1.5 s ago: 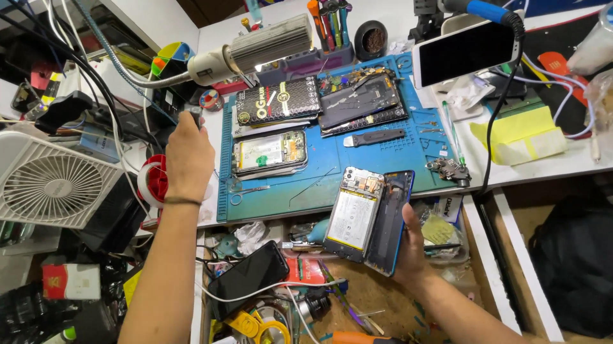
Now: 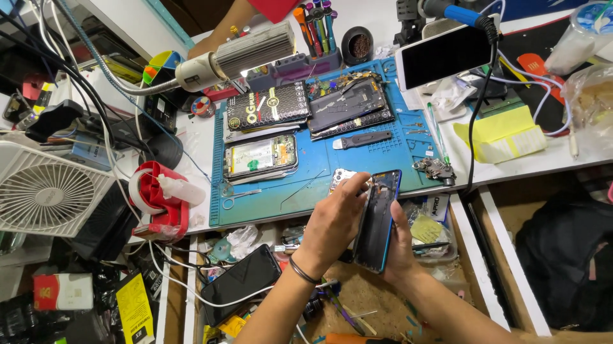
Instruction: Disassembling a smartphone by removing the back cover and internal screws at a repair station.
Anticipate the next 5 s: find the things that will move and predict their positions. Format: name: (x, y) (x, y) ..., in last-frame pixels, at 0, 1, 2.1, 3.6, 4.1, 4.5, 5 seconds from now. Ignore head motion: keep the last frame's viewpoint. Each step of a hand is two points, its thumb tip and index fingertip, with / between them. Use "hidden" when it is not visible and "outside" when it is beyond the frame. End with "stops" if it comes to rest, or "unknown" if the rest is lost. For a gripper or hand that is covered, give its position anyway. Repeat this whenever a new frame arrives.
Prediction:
left hand: (363, 198)/(368, 173) (361, 205)/(362, 193) (364, 209)/(391, 196) (374, 195)/(371, 183) (385, 202)/(369, 181) (375, 198)/(371, 172) (376, 200)/(377, 169)

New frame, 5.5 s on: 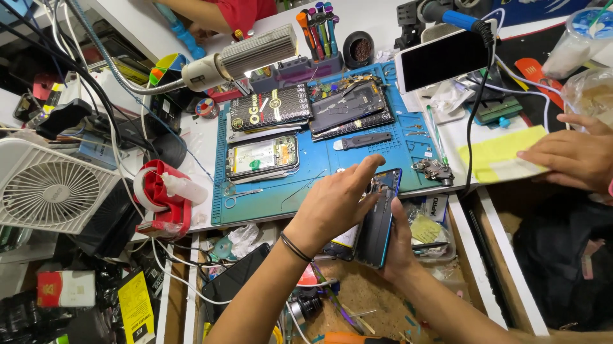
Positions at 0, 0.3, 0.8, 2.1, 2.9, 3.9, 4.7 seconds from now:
small black precision screwdriver: (373, 184) (371, 183) (363, 184) (301, 176) (251, 182) (319, 185) (342, 175)
left hand: (373, 197)/(381, 161) (367, 193)/(382, 163) (356, 193)/(363, 178) (306, 181)/(305, 180) (265, 185)/(265, 175) (334, 187)/(325, 175) (348, 180)/(343, 173)

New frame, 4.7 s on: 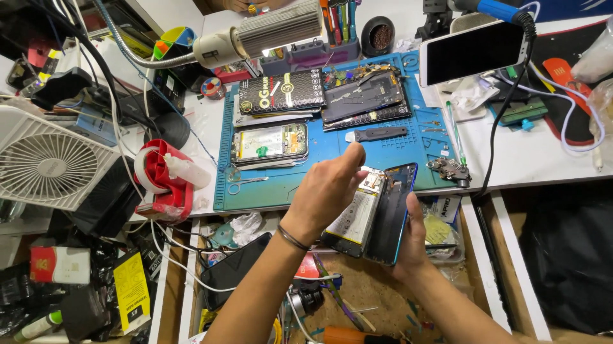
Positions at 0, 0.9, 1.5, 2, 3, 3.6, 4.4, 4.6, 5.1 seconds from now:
small black precision screwdriver: (357, 169) (352, 167) (350, 165) (350, 166) (334, 163) (347, 183) (356, 184) stops
left hand: (363, 176)/(359, 168) (370, 168)/(355, 161) (369, 172)/(353, 162) (364, 174)/(358, 159) (343, 170)/(343, 152) (352, 190)/(352, 184) (346, 188)/(350, 189) (348, 188)/(352, 184) (349, 190)/(354, 181)

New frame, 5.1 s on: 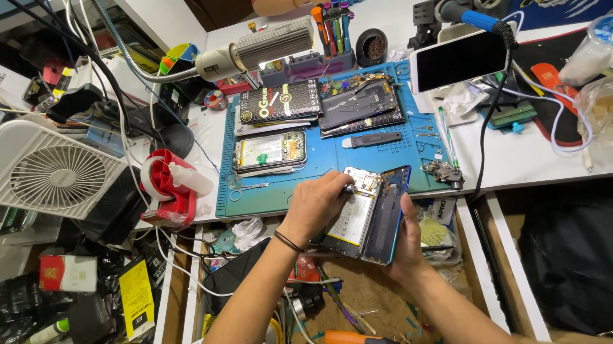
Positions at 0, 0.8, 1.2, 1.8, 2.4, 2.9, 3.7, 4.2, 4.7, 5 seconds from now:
small black precision screwdriver: (347, 189) (350, 191) (343, 189) (356, 196) (319, 171) (318, 171) (280, 163) (265, 183) (281, 194) (271, 188)
left hand: (344, 194)/(349, 184) (343, 194)/(345, 190) (346, 196)/(351, 185) (345, 195)/(349, 195) (333, 177)/(336, 169) (319, 157)/(310, 138) (296, 156)/(287, 149) (279, 183)/(278, 186) (278, 196)/(281, 194) (278, 184)/(280, 193)

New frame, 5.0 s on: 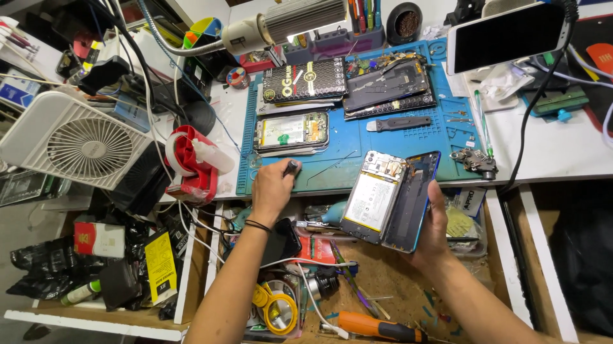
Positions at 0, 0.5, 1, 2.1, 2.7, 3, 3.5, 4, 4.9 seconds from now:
opened smartphone with blue back cover: (390, 199) (390, 199) (388, 202) (386, 203) stops
small black precision screwdriver: (290, 168) (256, 159) (274, 174) (347, 163) (368, 165) (353, 160) (351, 158) (361, 164) (355, 161)
left hand: (297, 164)/(299, 173) (260, 159)/(252, 134) (291, 174)/(273, 159) (360, 168)/(351, 154) (365, 174)/(379, 158) (369, 170)/(355, 160) (370, 166)/(355, 157) (362, 170)/(367, 153) (364, 172)/(365, 155)
right hand: (439, 184)/(395, 171) (438, 185)/(394, 170) (429, 189)/(387, 176) (425, 187)/(378, 182) (423, 194)/(377, 187) (422, 193)/(378, 184) stops

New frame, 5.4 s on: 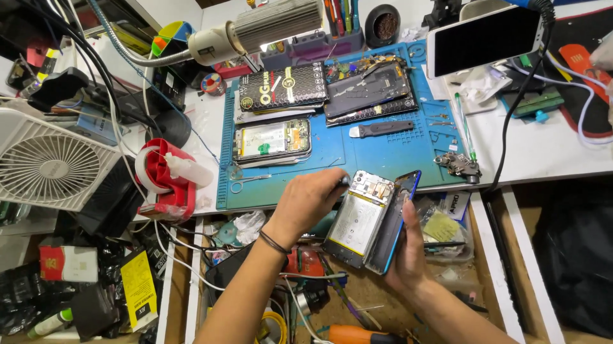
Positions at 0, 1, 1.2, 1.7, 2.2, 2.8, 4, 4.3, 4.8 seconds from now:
small black precision screwdriver: (342, 182) (345, 190) (345, 186) (344, 190) (349, 187) (341, 187) (354, 202) stops
left hand: (343, 186)/(340, 180) (341, 190)/(344, 187) (342, 192)/(345, 187) (346, 195)/(348, 189) (349, 192)/(345, 188) (343, 191)/(347, 188) (348, 193)/(343, 196) stops

